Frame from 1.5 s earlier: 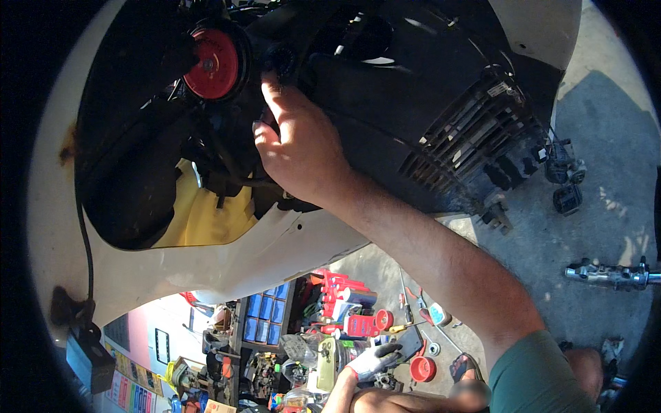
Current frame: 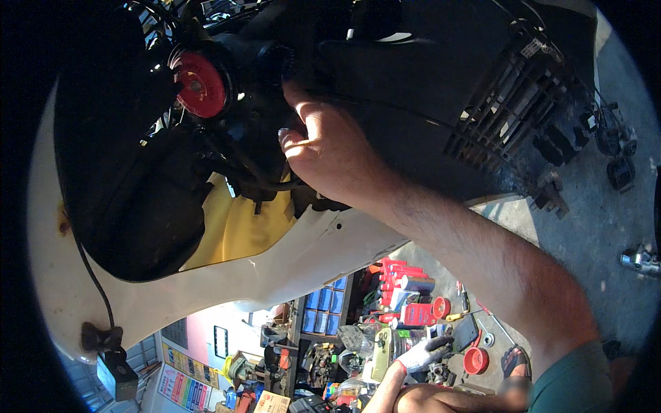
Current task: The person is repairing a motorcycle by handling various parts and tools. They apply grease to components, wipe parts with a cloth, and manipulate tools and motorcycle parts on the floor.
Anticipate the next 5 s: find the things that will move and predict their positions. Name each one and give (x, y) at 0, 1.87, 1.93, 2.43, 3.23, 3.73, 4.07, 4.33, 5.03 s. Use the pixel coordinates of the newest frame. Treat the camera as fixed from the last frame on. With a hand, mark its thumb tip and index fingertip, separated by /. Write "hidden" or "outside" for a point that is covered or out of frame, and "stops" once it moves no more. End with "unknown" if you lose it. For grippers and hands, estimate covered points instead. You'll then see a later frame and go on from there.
right hand: (287, 134)/(293, 87) (266, 124)/(276, 71) (266, 125)/(274, 73) (306, 141)/(292, 90) (296, 140)/(282, 90) (299, 141)/(282, 92) (316, 136)/(305, 84) (311, 136)/(308, 86) (270, 123)/(266, 82)

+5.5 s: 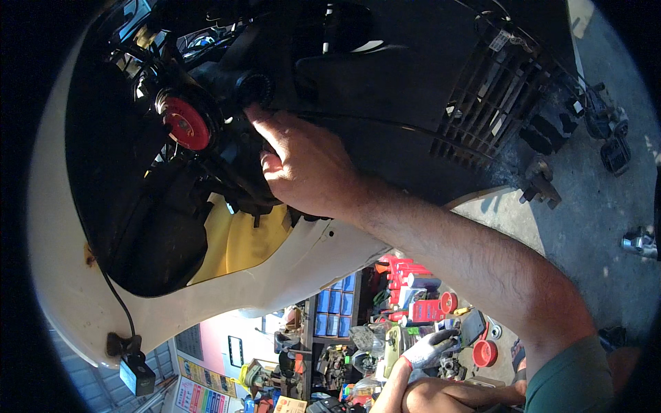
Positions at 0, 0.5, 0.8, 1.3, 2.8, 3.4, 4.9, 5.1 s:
left hand: (454, 342)/(457, 332) (453, 342)/(456, 332) (454, 342)/(457, 333) (452, 341)/(456, 330) (449, 361)/(462, 350) (475, 334)/(484, 326) (473, 328)/(483, 318) (474, 328)/(483, 319)
right hand: (271, 159)/(259, 115) (287, 151)/(273, 104) (283, 158)/(264, 113) (294, 151)/(279, 103) unknown

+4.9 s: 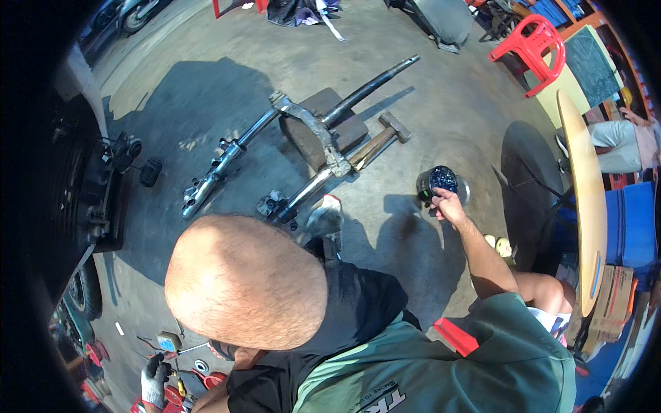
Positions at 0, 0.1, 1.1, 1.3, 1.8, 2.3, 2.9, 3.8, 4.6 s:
small plastic box with blue label: (168, 342) (168, 342) (168, 342) (168, 342) (168, 342) (168, 342) (168, 342) (168, 342) (162, 325)
left hand: (161, 365)/(161, 355) (160, 364)/(161, 354) (157, 363)/(157, 355) (158, 365)/(158, 356) (159, 366)/(158, 357) (162, 364)/(163, 359) (143, 372)/(141, 365) (207, 358)/(204, 357) (167, 326)/(163, 333)
right hand: (434, 199)/(436, 186) (446, 197)/(449, 184) (444, 201)/(440, 186) (447, 199)/(437, 185) (439, 193)/(437, 188) (453, 193)/(452, 178) (404, 137)/(400, 120) (129, 215)/(119, 209) (153, 206)/(153, 189)

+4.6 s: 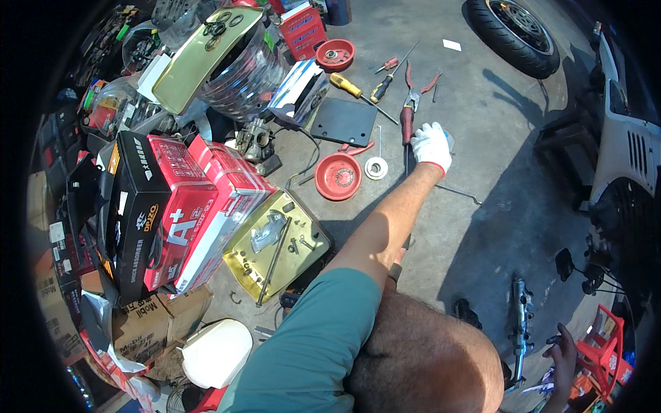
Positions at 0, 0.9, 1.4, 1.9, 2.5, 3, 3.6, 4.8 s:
small plastic box with blue label: (445, 140) (342, 110) (327, 111) stops
shallow red plastic bowl: (338, 177) (338, 177) (338, 177) (337, 178) (364, 183) (361, 188) (367, 190) (369, 184)
left hand: (439, 147)/(433, 130) (337, 97)/(322, 98) (328, 124)/(314, 111) (323, 173)/(315, 172) (346, 183)/(340, 184) (343, 187)/(335, 184) (349, 191)/(341, 188) (351, 188)/(348, 190)

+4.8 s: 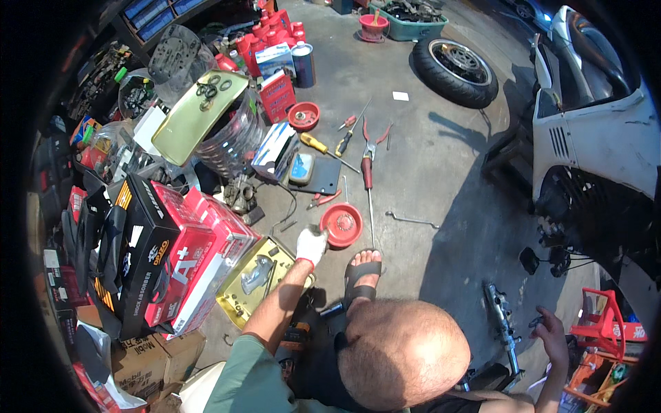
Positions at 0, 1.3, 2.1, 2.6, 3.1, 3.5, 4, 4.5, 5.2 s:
shallow red plastic bowl: (341, 225) (307, 217) stops
thin dark bearing ring: hidden hidden (340, 213) (352, 210) (367, 207) (371, 219) (368, 218) (359, 218) (348, 219)
left hand: (326, 231)/(323, 233) (341, 215)/(348, 203) (374, 229)/(374, 217) (342, 213)/(343, 208) (365, 211)/(367, 203) (356, 216)/(378, 211) (361, 216)/(367, 212) (351, 220)/(350, 214) (342, 223)/(338, 207)
right hand: (539, 328)/(539, 309) (539, 329)/(539, 309) (538, 330)/(539, 310) (537, 329)/(537, 310) (538, 331)/(539, 311) (538, 329)/(538, 308) (538, 330)/(539, 309) (539, 330)/(539, 310) (562, 324)/(558, 295)

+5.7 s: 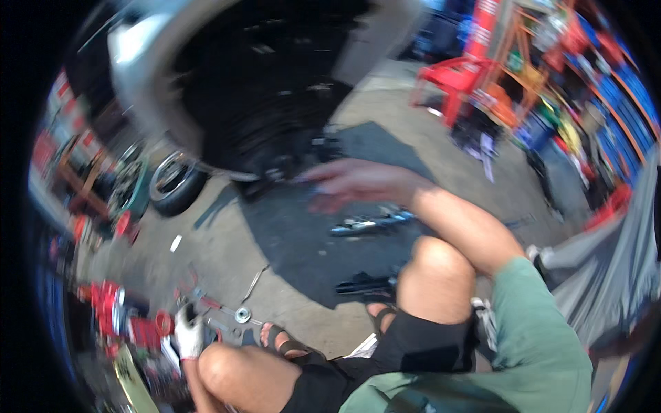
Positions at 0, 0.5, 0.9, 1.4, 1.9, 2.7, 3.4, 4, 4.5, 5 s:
left hand: (200, 315)/(192, 304) (200, 253)/(203, 238) (244, 287)/(249, 280) (251, 293)/(252, 282) (246, 289)/(241, 279) (302, 316)/(298, 316) (311, 306)/(317, 308) (256, 337)/(264, 335) (201, 412)/outside (167, 403)/(173, 401)
right hand: (324, 190)/(305, 181) (435, 207)/(430, 192) (439, 277)/(438, 268) (440, 265)/(441, 255) (424, 205)/(421, 193) (248, 245)/(244, 248) (252, 270)/(253, 265) (238, 270)/(247, 256) (187, 224)/(204, 208) (130, 182)/(143, 172)

